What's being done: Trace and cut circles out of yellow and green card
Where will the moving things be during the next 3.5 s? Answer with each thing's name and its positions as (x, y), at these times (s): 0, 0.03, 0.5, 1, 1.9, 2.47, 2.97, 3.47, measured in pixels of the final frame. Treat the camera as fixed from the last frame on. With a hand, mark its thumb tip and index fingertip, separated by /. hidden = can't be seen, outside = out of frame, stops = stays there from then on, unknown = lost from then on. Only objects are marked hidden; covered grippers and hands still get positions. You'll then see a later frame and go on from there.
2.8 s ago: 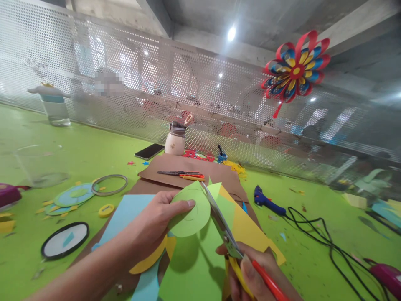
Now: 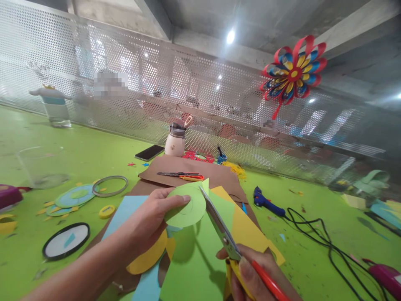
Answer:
green card circle: (187, 206) (187, 206) (186, 204) (188, 207) (191, 207) (193, 214) stops
left hand: (194, 200)/(200, 203) (194, 200)/(200, 203) (192, 199)/(198, 199) (195, 201)/(202, 201) (200, 204)/(202, 206) (200, 209)/(207, 213) (202, 206)/(208, 213) (199, 208)/(204, 209)

